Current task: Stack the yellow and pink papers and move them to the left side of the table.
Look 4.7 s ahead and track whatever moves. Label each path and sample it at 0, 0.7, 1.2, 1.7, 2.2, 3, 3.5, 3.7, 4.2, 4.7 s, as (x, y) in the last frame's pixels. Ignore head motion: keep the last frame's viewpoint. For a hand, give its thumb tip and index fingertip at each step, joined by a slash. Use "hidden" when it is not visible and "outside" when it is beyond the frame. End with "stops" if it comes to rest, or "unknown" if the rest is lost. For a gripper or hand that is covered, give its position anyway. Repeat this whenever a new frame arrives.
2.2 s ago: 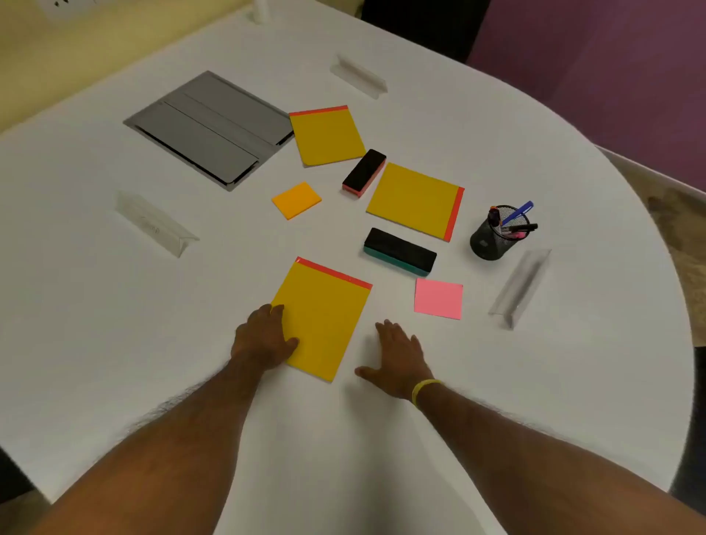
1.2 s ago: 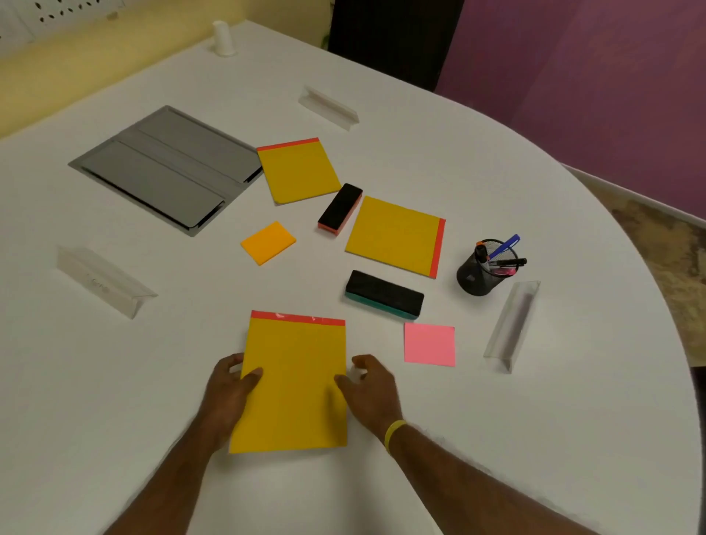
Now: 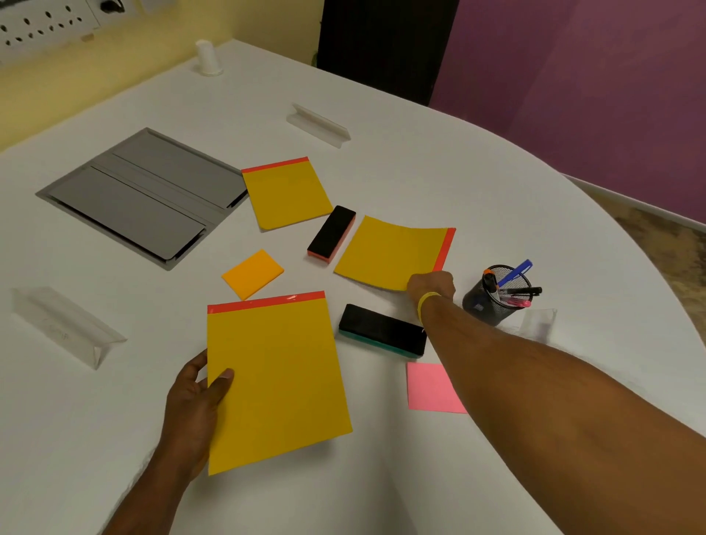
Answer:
yellow notepad with pink strip: (276, 379) (248, 446) outside hidden hidden hidden hidden hidden hidden hidden
yellow notepad with pink strip: (395, 255) (343, 259) outside outside (92, 496) (180, 290) (196, 252) (195, 248) (192, 247) (166, 242)
yellow notepad with pink strip: (286, 193) (286, 193) (286, 193) (286, 193) (286, 193) (286, 193) (278, 192) (283, 193) (289, 191) (257, 148)
left hand: (225, 369)/(214, 346) (171, 438)/(172, 407) outside outside outside/(35, 444) (129, 266)/(144, 262) (153, 230)/(164, 227) (154, 227)/(163, 224) (152, 225)/(160, 223) (117, 217)/(130, 215)
right hand: (420, 285)/(434, 281) (440, 255)/(438, 242) (373, 489)/(365, 463) outside/(239, 482) (138, 423)/(183, 404) (263, 263)/(267, 270) (273, 208)/(311, 192) (276, 210)/(320, 190) (288, 198)/(325, 188) (275, 153)/(281, 156)

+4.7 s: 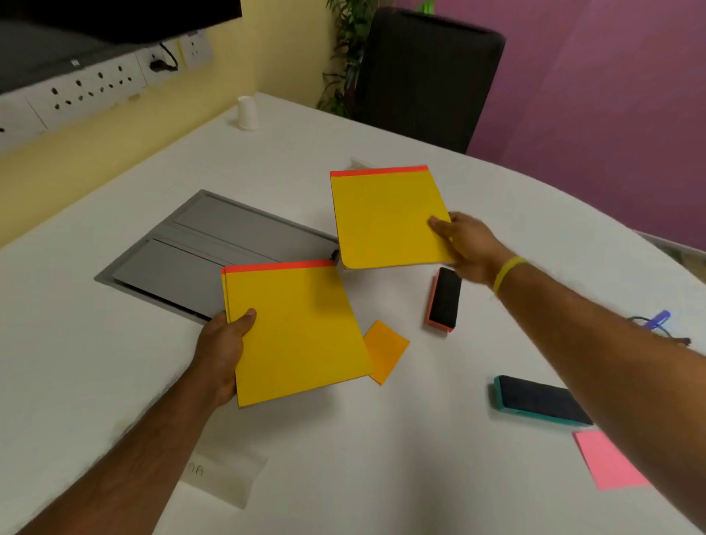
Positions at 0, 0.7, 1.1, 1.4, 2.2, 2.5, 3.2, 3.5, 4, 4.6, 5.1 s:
yellow notepad with pink strip: (389, 217) outside outside outside outside outside hidden hidden hidden outside outside
left hand: (253, 311)/(257, 304) outside/(346, 495) outside outside outside outside unknown
right hand: (429, 225)/(424, 226) outside/(497, 507) outside outside outside outside unknown

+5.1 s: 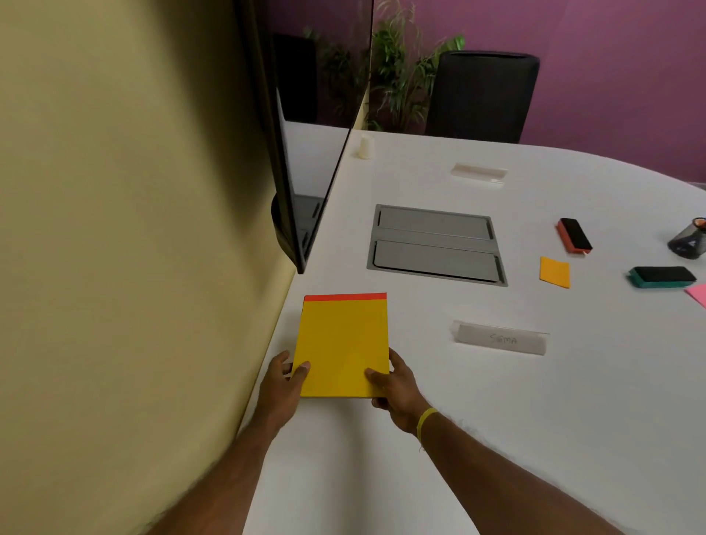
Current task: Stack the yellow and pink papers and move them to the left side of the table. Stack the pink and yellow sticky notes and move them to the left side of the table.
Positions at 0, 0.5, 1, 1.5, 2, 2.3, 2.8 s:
yellow notepad with pink strip: (342, 344) (327, 298) (318, 291) stops
left hand: (307, 364)/(293, 353) (327, 392)/(302, 355) (331, 395)/(307, 353) (331, 397)/(307, 354) (380, 401)/(352, 346) (460, 431)/(419, 358) outside/(690, 447)
right hand: (368, 374)/(376, 352) (345, 317)/(353, 302) (329, 310)/(346, 305) (357, 343)/(374, 319) (438, 407)/(456, 361) (546, 465)/(568, 398) outside

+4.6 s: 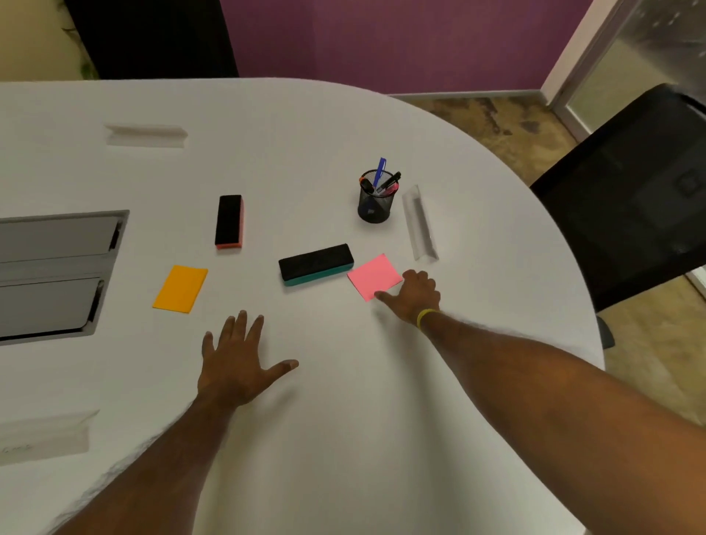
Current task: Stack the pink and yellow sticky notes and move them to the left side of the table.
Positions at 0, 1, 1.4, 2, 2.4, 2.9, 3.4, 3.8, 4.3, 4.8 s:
pink sticky note pad: (374, 277) (293, 328) (145, 330) (104, 349) (73, 396) (12, 531) outside outside outside outside
orange-yellow sticky note pad: (181, 289) (181, 289) (181, 289) (172, 299) (155, 345) (59, 527) outside outside outside outside
left hand: (293, 357)/(257, 311) (277, 317)/(276, 324) (122, 324)/(131, 332) (72, 347)/(85, 352) (34, 403)/(48, 403) outside outside outside outside outside
right hand: (376, 292)/(406, 279) (304, 309)/(300, 308) (181, 298)/(204, 277) (188, 303)/(195, 285) (167, 344)/(171, 331) outside/(85, 488) outside unknown

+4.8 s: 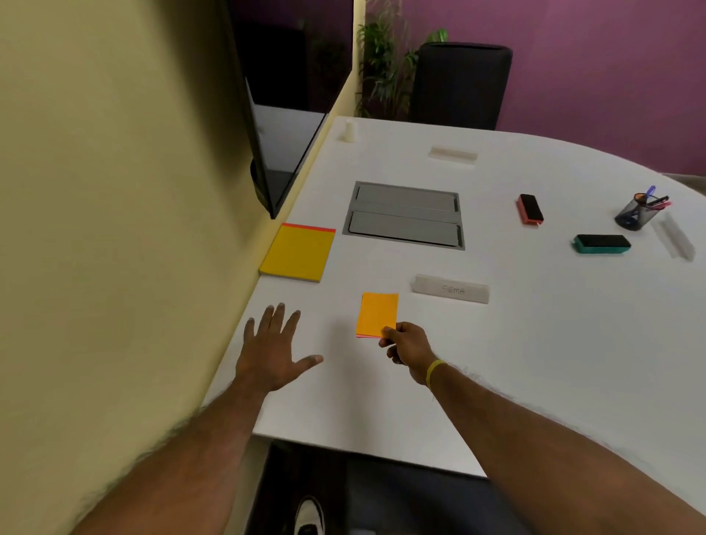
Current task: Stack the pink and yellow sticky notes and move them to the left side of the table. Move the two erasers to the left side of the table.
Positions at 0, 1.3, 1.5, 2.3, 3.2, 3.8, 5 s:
pink sticky note pad: (371, 336) (302, 260) stops
orange-yellow sticky note pad: (377, 314) (298, 247) stops
left hand: (320, 353)/(293, 308) (299, 325)/(284, 290) (308, 322)/(293, 286) (491, 364)/(457, 297) (682, 406)/(636, 333) outside/(686, 307) (632, 279)/(585, 254)
right hand: (388, 331)/(385, 336) (316, 270)/(323, 275) (339, 294)/(353, 291) (537, 383)/(560, 327) outside outside (625, 260)/(621, 232)

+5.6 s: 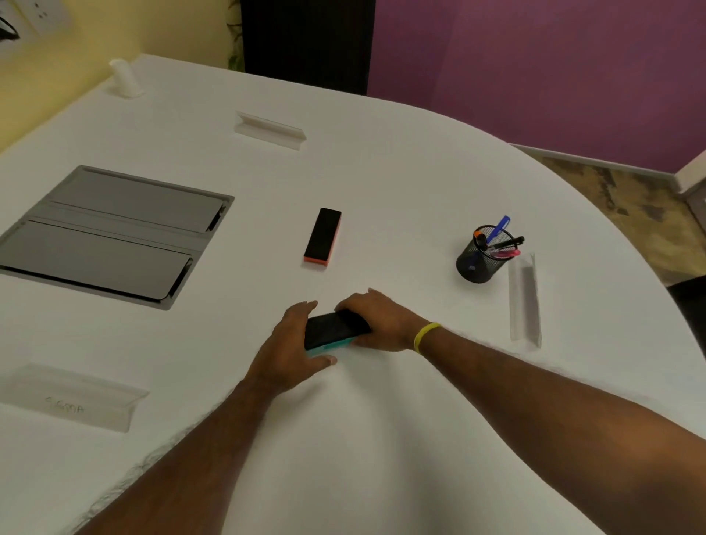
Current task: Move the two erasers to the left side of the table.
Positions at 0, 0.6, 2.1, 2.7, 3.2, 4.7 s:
black and teal eraser: (333, 330) (241, 301) outside hidden hidden outside
black and red eraser: (322, 236) (324, 232) outside outside outside outside
left hand: (336, 356)/(313, 303) (246, 325)/(216, 310) outside unknown
right hand: (349, 337)/(339, 312) (297, 251)/(338, 236) outside unknown

